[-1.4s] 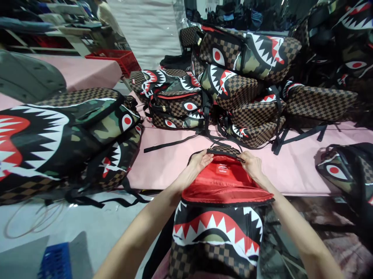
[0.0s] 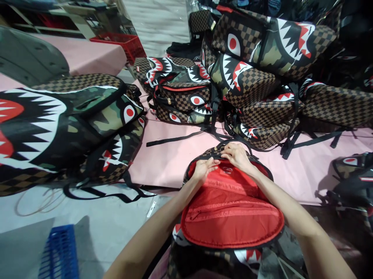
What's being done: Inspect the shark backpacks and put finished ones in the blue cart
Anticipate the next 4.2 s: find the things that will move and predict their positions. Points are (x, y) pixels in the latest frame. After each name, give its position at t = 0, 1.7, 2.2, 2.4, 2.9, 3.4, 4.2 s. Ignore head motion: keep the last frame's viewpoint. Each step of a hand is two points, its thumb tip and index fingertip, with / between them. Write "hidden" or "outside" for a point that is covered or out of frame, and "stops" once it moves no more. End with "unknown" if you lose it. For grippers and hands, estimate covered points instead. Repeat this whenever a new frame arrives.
checkered camo shark backpack with red lining: (228, 217) (153, 214) outside outside outside outside outside
left hand: (214, 156)/(216, 161) (163, 209)/(176, 204) (165, 275)/(168, 251) (159, 253)/(167, 239) outside outside (116, 186)/(110, 204)

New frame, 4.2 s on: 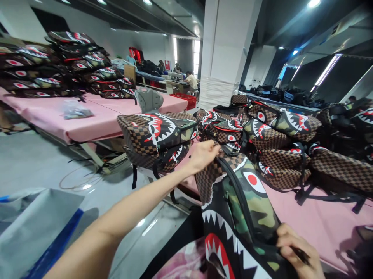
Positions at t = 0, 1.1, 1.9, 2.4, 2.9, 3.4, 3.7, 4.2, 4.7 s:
checkered camo shark backpack with red lining: (242, 221) (244, 217) (223, 224) (213, 223) (216, 212) (219, 208) (222, 206) (221, 204) (218, 204)
small dark thread snips: (301, 254) (255, 245) (245, 208) (240, 229) (245, 232) (244, 244) (243, 251) (250, 216) (235, 223)
left hand: (219, 153)/(214, 159) (219, 191)/(218, 195) (235, 195)/(236, 193) (221, 204)/(222, 196) (211, 222)/(212, 217) (210, 241)/(211, 250) (207, 231)/(214, 228) (215, 224)/(215, 226) (213, 224)/(214, 223)
right hand: (280, 244)/(281, 251) (251, 240)/(244, 237) (243, 209)/(237, 199) (226, 233)/(230, 234) (233, 231)/(235, 234) (234, 251)/(227, 255) (236, 239)/(233, 240) (245, 217)/(249, 207) (232, 223)/(234, 215)

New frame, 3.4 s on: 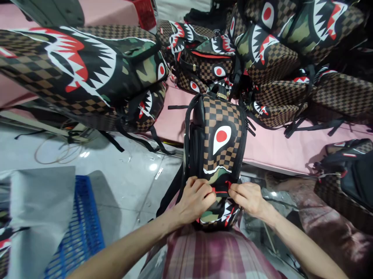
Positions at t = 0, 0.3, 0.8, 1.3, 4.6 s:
checkered camo shark backpack with red lining: (216, 161) (219, 159) (217, 157) (214, 159) (220, 174)
small dark thread snips: (244, 189) (243, 193) (250, 164) (236, 176) (207, 214)
left hand: (210, 192)/(213, 198) (205, 185)/(212, 183) (213, 177)/(213, 178) (211, 178)/(212, 175) unknown
right hand: (235, 195)/(228, 198) (236, 185)/(233, 185) (245, 166)/(249, 155) (232, 178)/(234, 168) (213, 206)/(191, 209)

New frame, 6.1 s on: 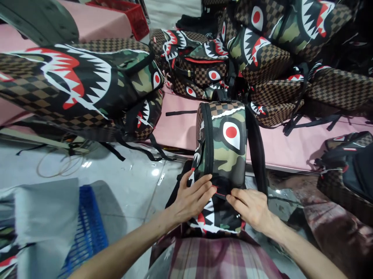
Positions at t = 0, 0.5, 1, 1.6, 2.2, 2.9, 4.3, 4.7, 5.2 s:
checkered camo shark backpack with red lining: (220, 169) (219, 166) (216, 170) (218, 169) (221, 172) (223, 172) (246, 95) (245, 113) (263, 110)
small dark thread snips: (243, 196) (247, 210) (253, 176) (247, 171) (253, 179) (247, 171) (270, 177) (356, 146) (321, 163)
left hand: (205, 190)/(214, 194) (212, 185)/(211, 187) (217, 170)/(209, 178) (239, 170)/(236, 166) (239, 161)/(236, 164) (242, 161)/(237, 164) (206, 112)/(198, 113) (227, 104)/(225, 103) (229, 113)/(233, 106)
right hand: (235, 201)/(229, 201) (243, 193)/(234, 190) (247, 174)/(243, 170) (240, 174)/(241, 166) (248, 178)/(244, 172) (246, 172)/(243, 168) (262, 172)/(262, 160) (327, 131)/(332, 113) (312, 135)/(292, 126)

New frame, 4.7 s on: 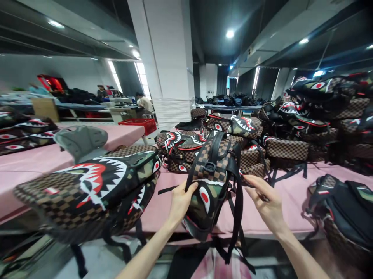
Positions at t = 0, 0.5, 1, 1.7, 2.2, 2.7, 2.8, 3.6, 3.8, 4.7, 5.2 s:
checkered camo shark backpack with red lining: (211, 184) (214, 184) (224, 189) (211, 192) (213, 189) (215, 197) (214, 199) (205, 218) (198, 217) (204, 211) (203, 213)
small dark thread snips: (261, 195) (238, 211) (257, 211) (258, 178) (248, 214) (258, 199) (259, 198) (224, 226) (235, 214) (249, 184) (246, 170)
left hand: (197, 183)/(199, 180) (199, 188)/(203, 182) (205, 197)/(208, 189) (181, 162)/(183, 160) (190, 170)/(191, 158) (190, 178)/(180, 166) (185, 185)/(173, 179) (218, 238)/(226, 221) (209, 236)/(218, 223) (236, 217)/(233, 197) (230, 212)/(217, 180)
right hand: (248, 190)/(244, 180) (233, 195)/(220, 193) (242, 196)/(228, 192) (245, 174)/(246, 162) (239, 198)/(240, 185) (249, 188)/(242, 177) (247, 188)/(241, 178) (220, 213)/(228, 219) (234, 206)/(235, 213) (253, 185)/(252, 189) (228, 162)/(224, 168)

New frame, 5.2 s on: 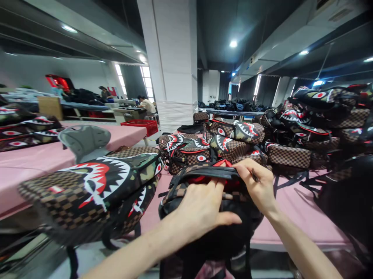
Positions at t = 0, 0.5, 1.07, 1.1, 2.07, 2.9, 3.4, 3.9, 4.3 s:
checkered camo shark backpack with red lining: (211, 217) (209, 219) (208, 221) (206, 222) (211, 215) (214, 203) (210, 209) (223, 235) (214, 239)
small dark thread snips: (254, 175) hidden hidden hidden (241, 158) (254, 191) (246, 181) hidden hidden
left hand: (237, 217)/(223, 184) (236, 225)/(220, 201) (224, 242)/(214, 218) (220, 242)/(218, 218) (207, 157)/(202, 167) (204, 156)/(209, 156) (190, 196)/(194, 209) (206, 170)/(215, 174) (200, 229)/(207, 233)
right hand: (237, 167)/(232, 172) (212, 173)/(207, 172) (203, 161)/(210, 167) (204, 161)/(211, 167) (233, 167)/(238, 171) (243, 190)/(250, 199) (235, 185)/(231, 181) (247, 172)/(243, 174) (227, 221)/(232, 229)

